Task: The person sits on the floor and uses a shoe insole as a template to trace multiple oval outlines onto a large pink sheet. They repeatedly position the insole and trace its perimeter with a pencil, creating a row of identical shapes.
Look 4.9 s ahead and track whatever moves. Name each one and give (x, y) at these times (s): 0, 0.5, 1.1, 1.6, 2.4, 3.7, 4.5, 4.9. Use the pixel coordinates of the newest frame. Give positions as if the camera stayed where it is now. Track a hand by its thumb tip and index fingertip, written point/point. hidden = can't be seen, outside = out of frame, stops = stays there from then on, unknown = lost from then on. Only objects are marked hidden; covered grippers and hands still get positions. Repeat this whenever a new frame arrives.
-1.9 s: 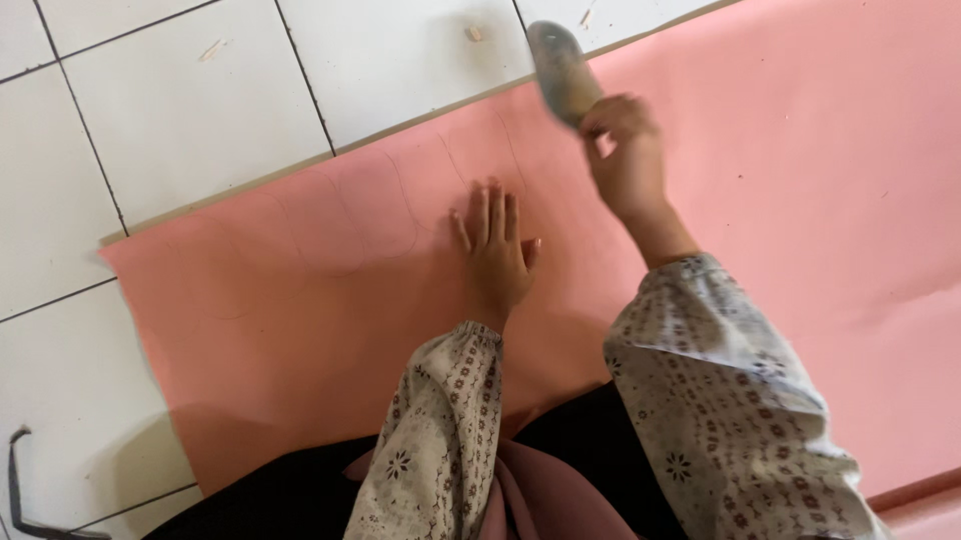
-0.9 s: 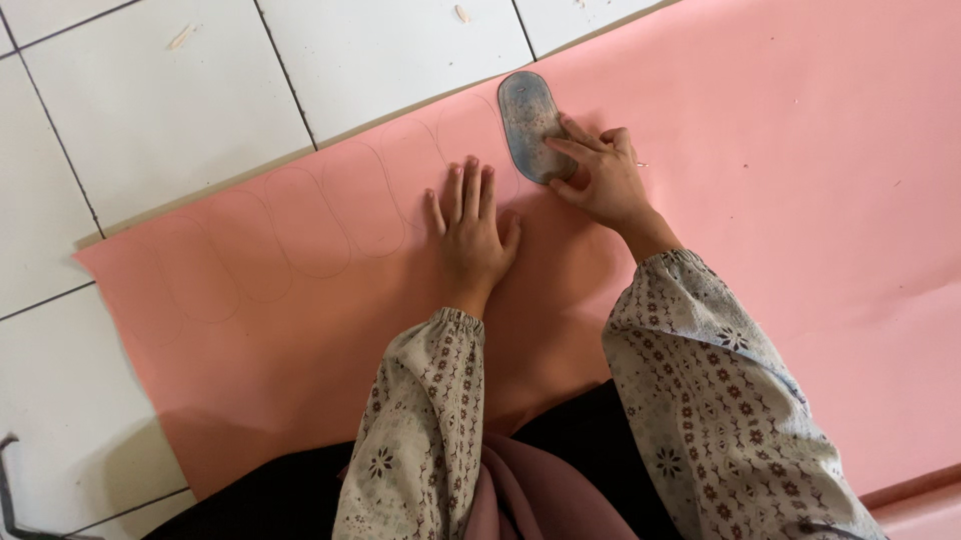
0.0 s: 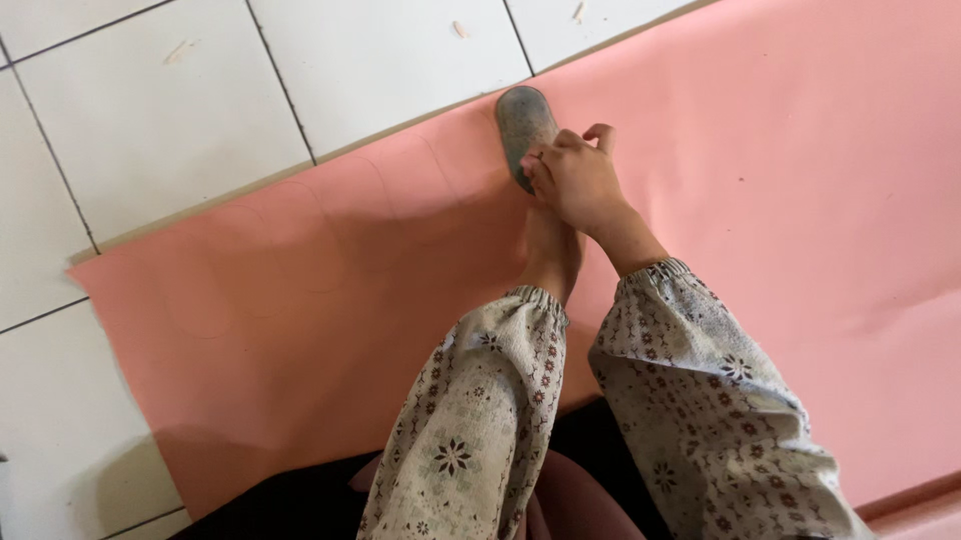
grey oval insole template: (530, 135) (538, 141) (538, 142) (539, 142) (618, 210) (574, 123) (569, 122) (561, 130)
left hand: (565, 228)/(563, 189) (556, 197)/(562, 166) (544, 206)/(557, 172) (550, 208)/(557, 174) (584, 258)/(583, 208) (551, 225)/(526, 175) (613, 204)/(590, 172) (601, 199)/(594, 174)
right hand: (531, 164)/(532, 171) (537, 53)/(531, 63) (566, 183)/(569, 179) (548, 76)/(540, 89) (633, 176)/(649, 144) (591, 188)/(596, 139) (593, 160)/(589, 166) (563, 62)/(562, 85)

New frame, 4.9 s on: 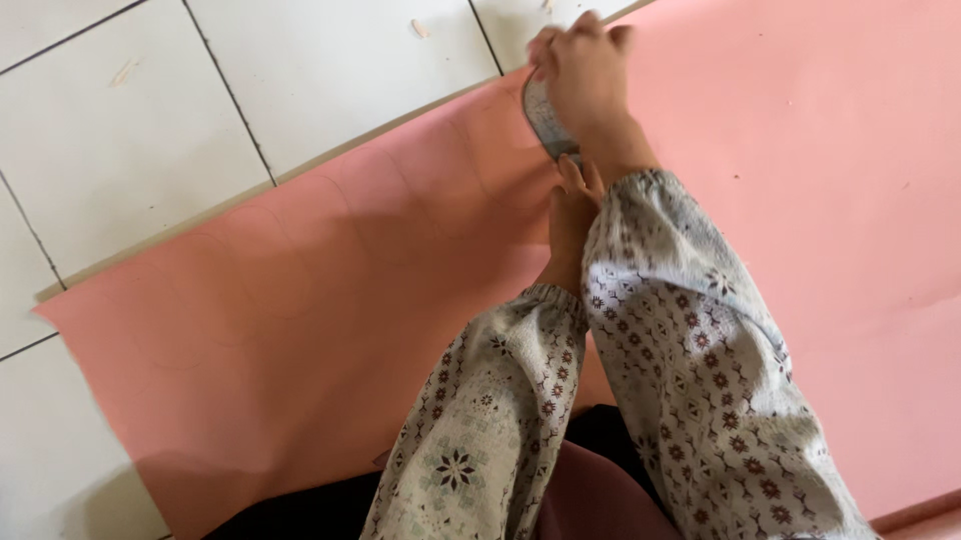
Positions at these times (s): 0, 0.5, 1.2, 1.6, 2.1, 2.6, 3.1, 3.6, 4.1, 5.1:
grey oval insole template: (550, 120) (574, 114) (568, 112) (656, 188) (653, 89) (630, 89) (628, 86) (616, 86) (617, 90) (641, 87)
thin tracing pencil: hidden hidden hidden hidden (756, 162) (748, 148) (745, 146) hidden hidden hidden
left hand: (595, 192)/(587, 165) (593, 199)/(604, 167) (564, 187)/(574, 126) (632, 265)/(654, 220) (600, 199)/(572, 140) (601, 202)/(572, 142) (637, 191)/(648, 132) (653, 186)/(649, 152) (646, 173)/(645, 144) (620, 154)/(650, 93)
right hand: (546, 48)/(546, 72) (632, 135)/(632, 143) (612, 139)/(611, 155) (659, 153)/(682, 113) (654, 161)/(664, 114) (645, 157)/(656, 105) (643, 157)/(654, 107) (641, 110)/(637, 112) outside/(617, 17) (668, 97)/(667, 124)

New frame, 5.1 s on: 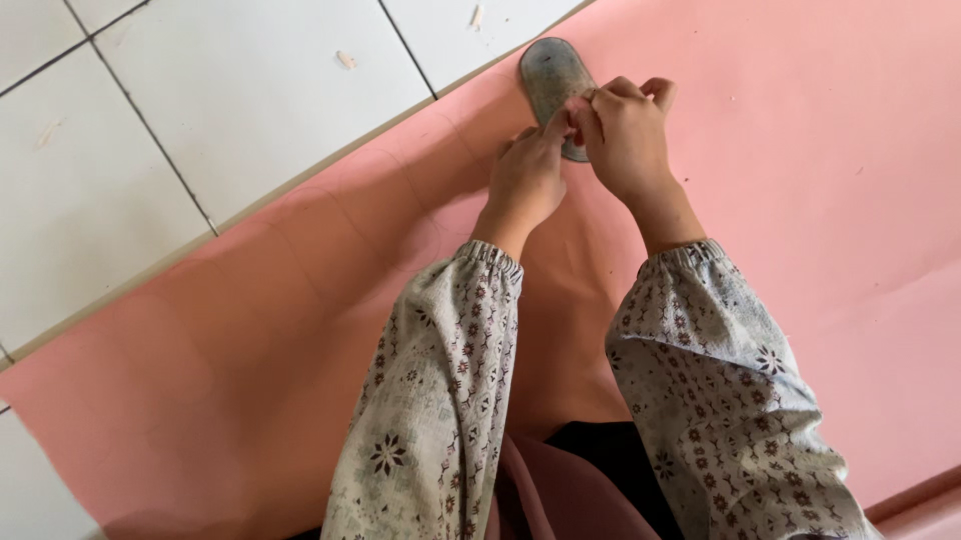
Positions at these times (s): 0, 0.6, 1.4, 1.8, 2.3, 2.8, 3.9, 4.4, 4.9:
grey oval insole template: (559, 93) (553, 94) (656, 55) (625, 57) (617, 63) (617, 63) (598, 64) (588, 72) (610, 64)
thin tracing pencil: hidden (551, 51) (671, 104) (727, 129) (730, 124) (729, 122) hidden hidden hidden
left hand: (550, 157)/(568, 97) (579, 167)/(583, 139) (569, 191)/(555, 139) (562, 198)/(548, 143) (561, 202)/(548, 144) (560, 202)/(549, 144) (645, 154)/(638, 111) (633, 141)/(630, 103) (627, 150)/(623, 111)
right hand: (583, 101)/(588, 126) (566, 26)/(556, 43) (691, 101)/(690, 59) (634, 127)/(644, 86) (629, 130)/(642, 83) (630, 132)/(642, 83) (615, 95)/(615, 88) (581, 20)/(596, 50) (665, 2)/(650, 20)

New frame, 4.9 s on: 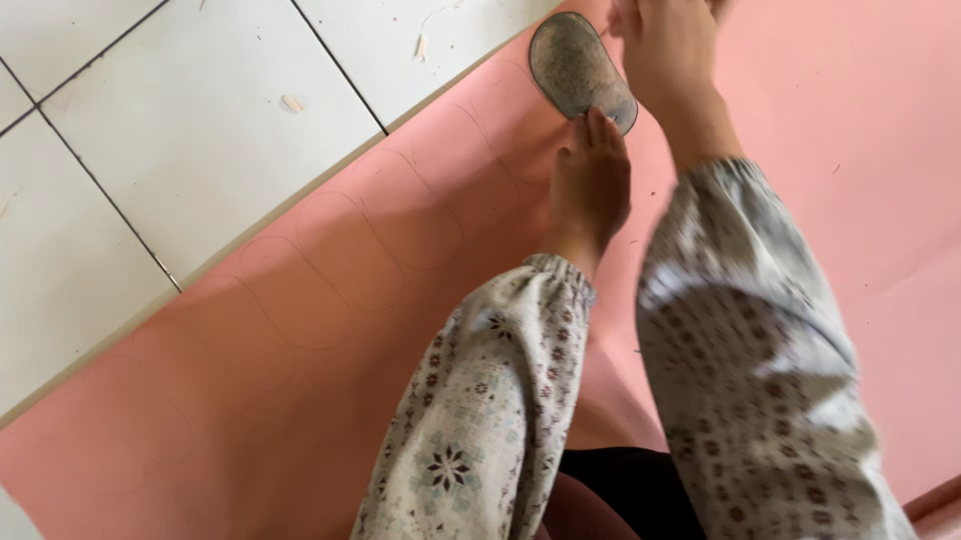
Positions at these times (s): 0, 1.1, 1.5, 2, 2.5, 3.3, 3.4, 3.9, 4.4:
grey oval insole template: (581, 73) (561, 105) (379, 312) (250, 379) (244, 394) (226, 408) (126, 445) (183, 462) (177, 465)
left hand: (608, 164)/(599, 122) (585, 217)/(582, 158) (422, 390)/(409, 353) (291, 428)/(281, 408) (303, 433)/(284, 404) (210, 502)/(192, 475) (206, 494)/(190, 463) (195, 505)/(184, 458) (193, 506)/(186, 460)
right hand: (633, 4)/(619, 24) (710, 140)/(694, 176) (476, 312)/(485, 304) (357, 407)/(309, 382) (353, 422)/(310, 397) (223, 387)/(219, 368) (198, 446)/(183, 453) (237, 496)/(204, 459) (237, 497)/(199, 460)

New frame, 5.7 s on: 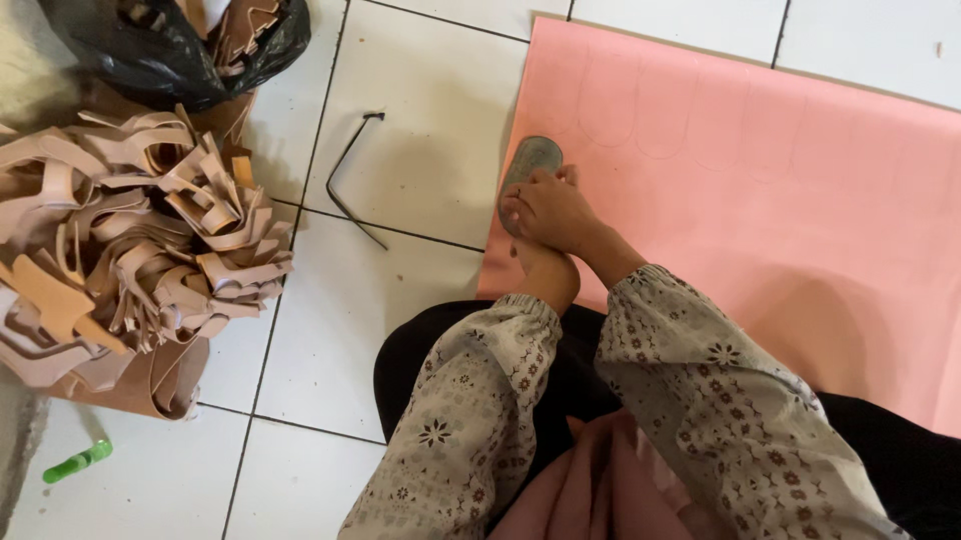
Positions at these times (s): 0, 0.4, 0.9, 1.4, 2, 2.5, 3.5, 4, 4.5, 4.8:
grey oval insole template: (529, 180) (525, 185) (531, 181) (531, 185) (531, 182) (609, 167) (577, 202) stops
left hand: (557, 268)/(543, 239) (556, 260)/(542, 236) (539, 215)/(526, 199) (511, 174)/(524, 180) (537, 234)/(539, 202) (573, 300)/(569, 279) (516, 251)/(544, 221) (574, 272)/(581, 244) (601, 283)/(590, 257) (608, 270)/(591, 252)
right hand: (512, 210)/(512, 215) (539, 130)/(534, 138) (572, 199)/(566, 193) (539, 190)/(535, 180) (573, 143)/(570, 146) (616, 213)/(619, 207) (577, 262)/(591, 209) (588, 246)/(597, 209) (573, 220)/(568, 219) (598, 137)/(588, 151)

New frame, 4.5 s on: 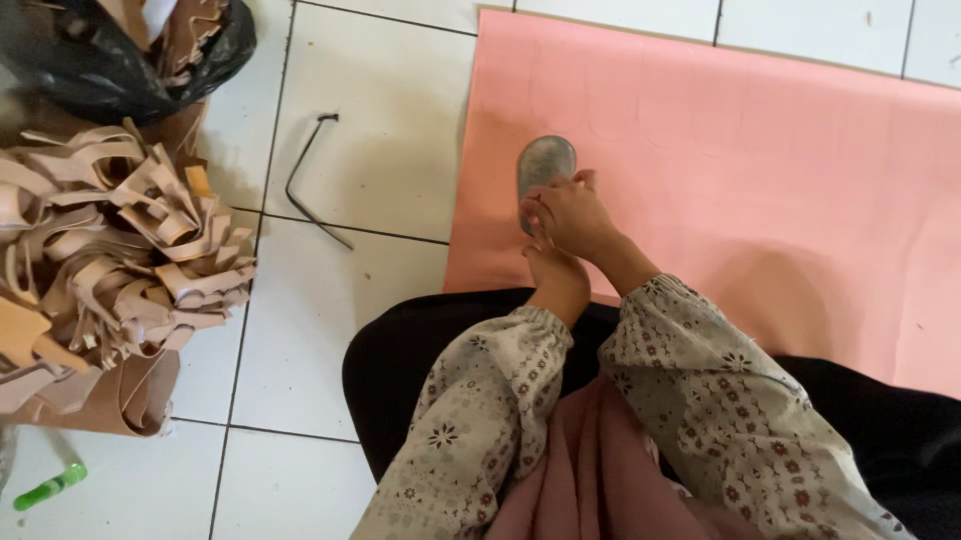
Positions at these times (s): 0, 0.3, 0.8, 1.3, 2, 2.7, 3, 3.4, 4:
grey oval insole template: (544, 180) (543, 186) (544, 184) (541, 186) (595, 248) (588, 204) (585, 200) stops
left hand: (572, 269)/(560, 246) (578, 256)/(561, 240) (547, 197)/(555, 202) (524, 189)/(539, 193) (590, 288)/(587, 260) (517, 234)/(547, 201) (517, 232)/(553, 204) (519, 232)/(553, 203) (571, 247)/(583, 220)
right hand: (537, 209)/(533, 209) (554, 125)/(547, 140) (572, 217)/(563, 210) (556, 207)/(552, 215) (612, 221)/(628, 203) (588, 263)/(602, 209) (588, 260)/(597, 205) stops

